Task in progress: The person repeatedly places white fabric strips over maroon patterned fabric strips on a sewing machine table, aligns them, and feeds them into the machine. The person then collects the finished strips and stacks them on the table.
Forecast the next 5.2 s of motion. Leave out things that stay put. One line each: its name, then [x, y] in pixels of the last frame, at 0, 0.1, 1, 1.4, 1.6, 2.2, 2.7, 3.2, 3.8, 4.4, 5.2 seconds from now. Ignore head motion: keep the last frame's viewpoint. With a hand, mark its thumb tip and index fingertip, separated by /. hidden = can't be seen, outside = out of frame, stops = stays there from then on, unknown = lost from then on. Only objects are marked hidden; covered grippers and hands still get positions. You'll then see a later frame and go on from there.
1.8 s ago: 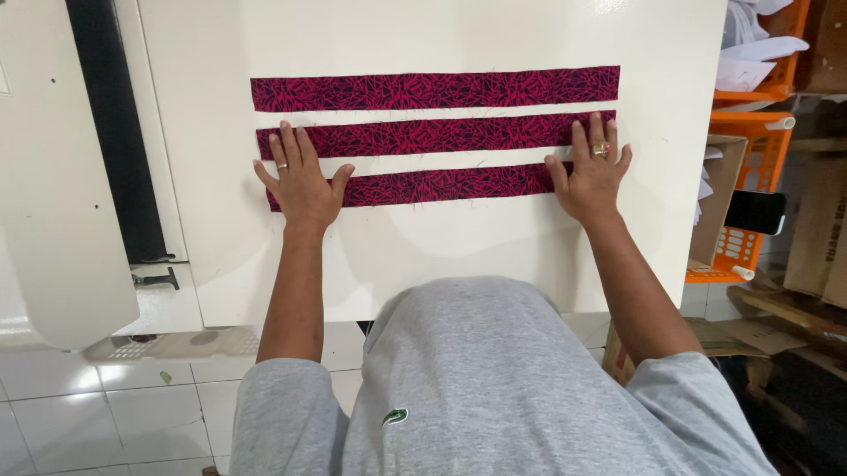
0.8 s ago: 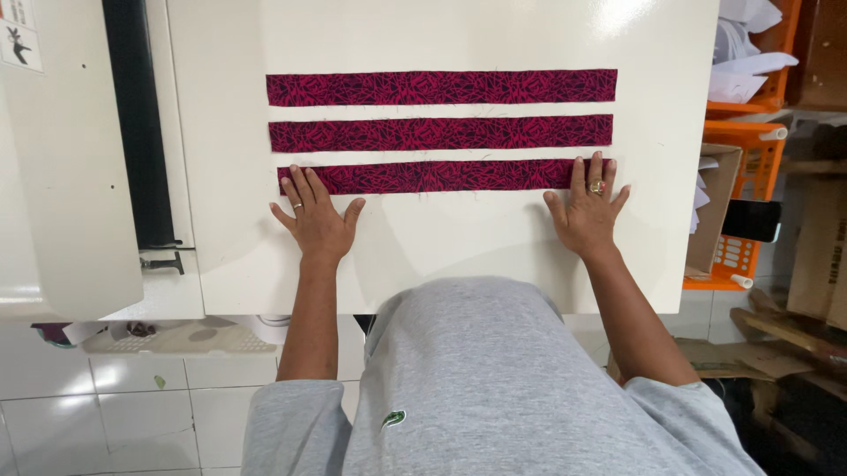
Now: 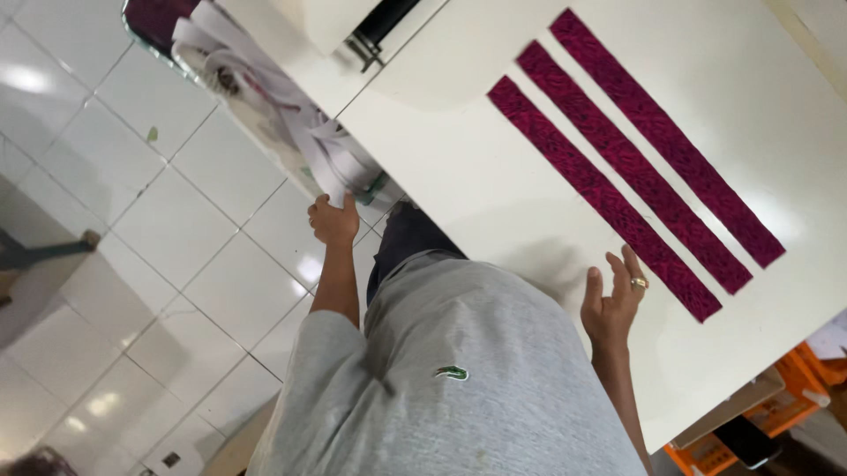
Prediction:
maroon patterned fabric strip: [668, 139] [668, 139] [668, 139] [668, 139] [668, 139] [668, 139] [668, 139] [668, 139] [668, 139] [668, 139] [595, 164]
white fabric strip: hidden hidden [325, 194] [332, 203] [332, 205] [326, 199] [292, 179] [332, 211] [462, 254] [494, 288] [494, 288]
white fabric strip: hidden hidden [336, 197] [343, 205] [343, 207] [340, 202] [315, 182] [357, 214] [464, 255] [481, 284] [481, 284]
white fabric strip: hidden hidden [336, 197] [343, 205] [343, 207] [340, 202] [315, 182] [357, 214] [464, 255] [481, 284] [481, 284]
left hand: [349, 195]/[325, 199] [337, 199]/[321, 205] [346, 210]/[342, 210] [354, 221]/[353, 219] [353, 222]/[352, 219] [346, 218]/[352, 213] [321, 199]/[340, 187] [248, 159]/[259, 140] [383, 161]/[376, 140] [335, 396]/[322, 378] [376, 431]/[354, 413]
right hand: [593, 270]/[607, 256] [582, 274]/[596, 261] [492, 273]/[500, 265] [485, 266]/[493, 257] [478, 266]/[486, 258] [472, 262]/[479, 254] [339, 254]/[357, 193] [444, 275]/[459, 267] [552, 349]/[560, 344] [550, 262]/[554, 259] [587, 217]/[611, 208]

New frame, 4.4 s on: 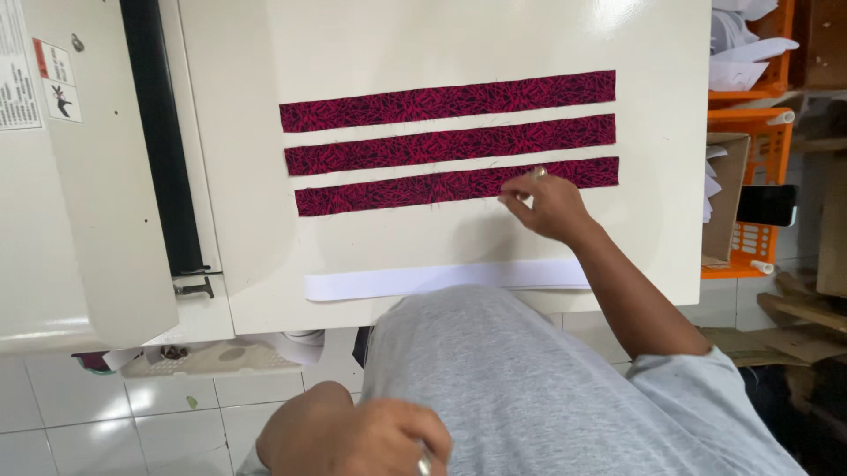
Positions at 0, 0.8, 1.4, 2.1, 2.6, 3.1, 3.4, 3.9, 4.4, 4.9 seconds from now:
white fabric strip: [453, 276] [453, 276] [453, 276] [462, 276] [452, 216] [462, 111] [468, 101] stops
left hand: outside outside outside [413, 282]/[402, 279] [301, 221]/[290, 214] [289, 116]/[283, 121] [299, 118]/[287, 125] [299, 121]/[281, 126] [299, 124]/[297, 126] [300, 121]/[301, 124]
right hand: [502, 199]/[504, 193] [494, 139]/[501, 115] [511, 149]/[523, 142] [522, 273]/[525, 267] [590, 220]/[594, 209] [609, 103]/[617, 96] [613, 88]/[628, 83] [614, 89]/[627, 80] [622, 79]/[632, 75] [618, 85]/[629, 81]

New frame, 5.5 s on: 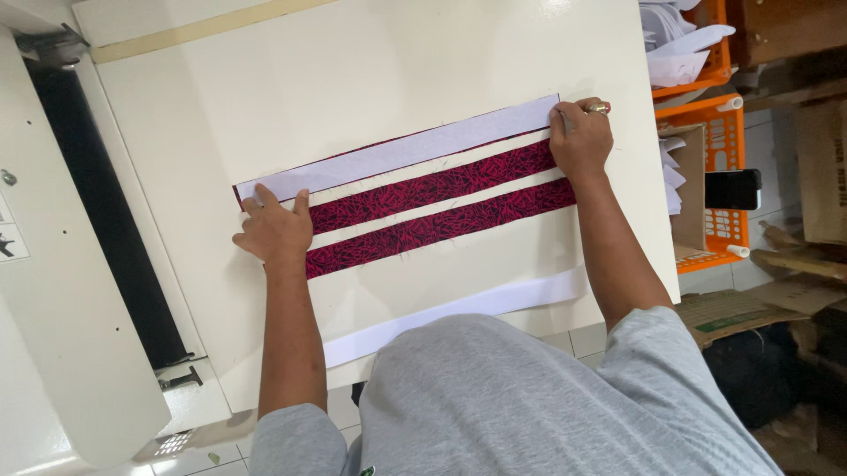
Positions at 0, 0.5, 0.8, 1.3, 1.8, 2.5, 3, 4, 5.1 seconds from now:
maroon patterned fabric strip: [400, 156] [353, 171] [302, 183] [217, 188] [201, 197] [188, 203] stops
white fabric strip: [400, 152] [345, 171] [295, 182] [216, 184] [201, 193] [188, 200] stops
white fabric strip: [447, 311] [447, 311] [447, 311] [447, 311] [447, 311] [447, 311] [444, 312] [412, 274] [414, 181]
left hand: [302, 194]/[258, 190] [285, 191]/[229, 198] [240, 196]/[183, 209] [165, 200]/[109, 224] [149, 204]/[99, 232] [317, 254]/[268, 239] [334, 354]/[307, 338] [267, 307]/[267, 309] [256, 224]/[246, 229]
right hand: [554, 114]/[557, 111] [582, 153]/[584, 145] [585, 158]/[586, 152] [579, 149]/[580, 143] [586, 150]/[587, 145] [527, 189]/[543, 164] [514, 306]/[514, 276] [558, 256]/[558, 244] [555, 145]/[563, 141]

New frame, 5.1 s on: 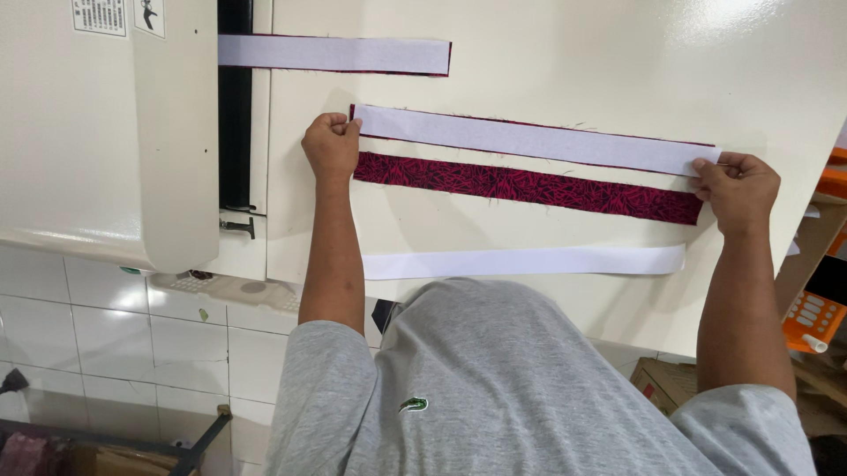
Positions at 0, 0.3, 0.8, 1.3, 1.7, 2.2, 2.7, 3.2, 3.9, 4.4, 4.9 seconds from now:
maroon patterned fabric strip: [532, 143] [532, 143] [532, 143] [532, 143] [532, 143] [516, 144] [438, 130] [353, 104] [333, 94] stops
maroon patterned fabric strip: [524, 185] [524, 185] [524, 185] [524, 185] [524, 185] [524, 185] [524, 185] [524, 185] [524, 185] [509, 179] [512, 170]
white fabric strip: [532, 139] [533, 139] [536, 137] [551, 138] [546, 137] [518, 142] [435, 127] [351, 100] [334, 92] stops
left hand: [356, 121]/[344, 122] [357, 122]/[344, 121] [357, 128]/[360, 119] [394, 135]/[367, 127] [401, 137]/[364, 120] [420, 143]/[365, 125] [350, 116]/[296, 110] [278, 80]/[226, 89] [372, 148]/[324, 124] [416, 196]/[367, 168] [402, 277]/[388, 270]
right hand: [700, 159]/[710, 159] [700, 160]/[712, 159] [699, 160]/[717, 155] [705, 156]/[719, 155] [699, 157]/[718, 154] [708, 179]/[719, 176] [719, 188]/[726, 184] [716, 181]/[722, 174] [717, 181]/[724, 181] [660, 203]/[707, 186] [634, 270]/[652, 258]

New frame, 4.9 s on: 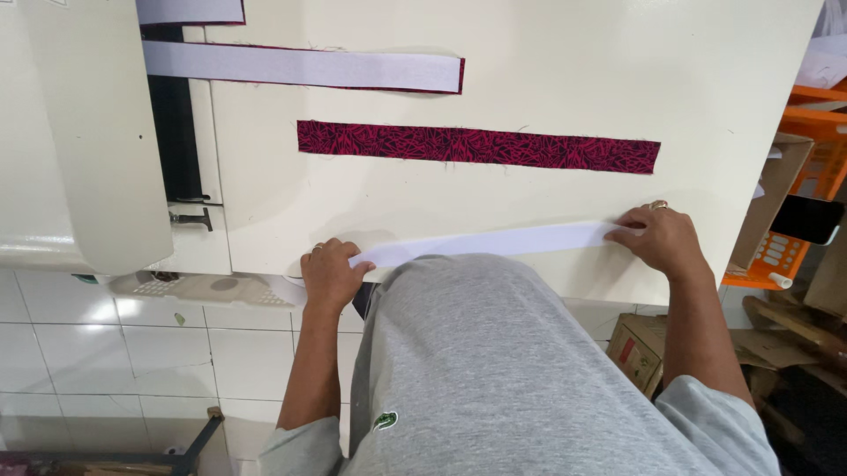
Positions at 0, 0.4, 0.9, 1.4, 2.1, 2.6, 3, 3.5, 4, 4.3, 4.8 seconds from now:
maroon patterned fabric strip: [476, 145] [476, 145] [476, 145] [476, 145] [476, 145] [476, 145] [476, 145] [458, 147] [389, 145] [347, 134] [313, 129]
white fabric strip: [490, 242] [475, 177] [483, 147] [480, 146] [480, 147] [476, 147] [475, 147] [458, 148] [394, 142] [353, 131] [318, 127]
left hand: [373, 267]/[358, 262] [304, 180]/[298, 170] [310, 143]/[299, 145] [309, 141]/[296, 143] [338, 155]/[317, 144] [379, 149]/[324, 137] [378, 151]/[323, 137] [372, 157]/[314, 136] [298, 135]/[242, 135] [257, 123]/[200, 127] [224, 111]/[169, 124]
right hand: [606, 237]/[623, 224] [644, 179]/[650, 164] [637, 153]/[653, 145] [641, 146]/[659, 140] [642, 148]/[660, 139] [644, 152]/[661, 144] [645, 151]/[662, 147] [674, 162]/[684, 158] [679, 176]/[681, 169] [683, 175]/[683, 170] [687, 175]/[684, 171]

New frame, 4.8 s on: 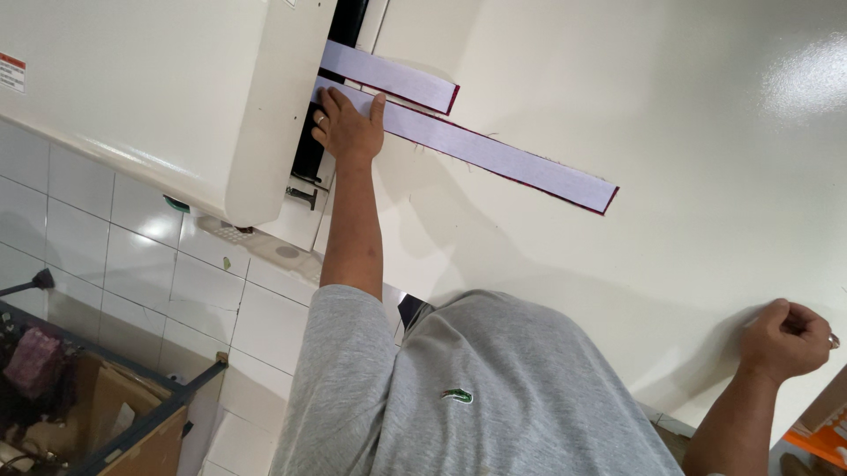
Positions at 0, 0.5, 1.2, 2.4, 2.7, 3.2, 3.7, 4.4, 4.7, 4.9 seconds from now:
maroon patterned fabric strip: [453, 141] [441, 136] [446, 158] [446, 158] [446, 158] hidden hidden hidden hidden hidden
white fabric strip: [453, 140] [441, 134] [446, 157] [446, 157] [446, 157] hidden hidden hidden hidden hidden
left hand: [383, 98]/[330, 91] [421, 122]/[363, 103] [450, 220]/[400, 192] [297, 451]/[267, 466] outside outside outside [223, 434]/[239, 436] [172, 387]/[188, 399] [111, 340]/[118, 342]
right hand: [785, 313]/[783, 309] [779, 311]/[781, 305] [771, 294]/[773, 295] [363, 306]/[368, 303] [319, 355]/[322, 350] [208, 416]/[210, 408] [269, 362]/[272, 352] [245, 261]/[249, 240] [281, 259]/[292, 241] [275, 248]/[284, 237]

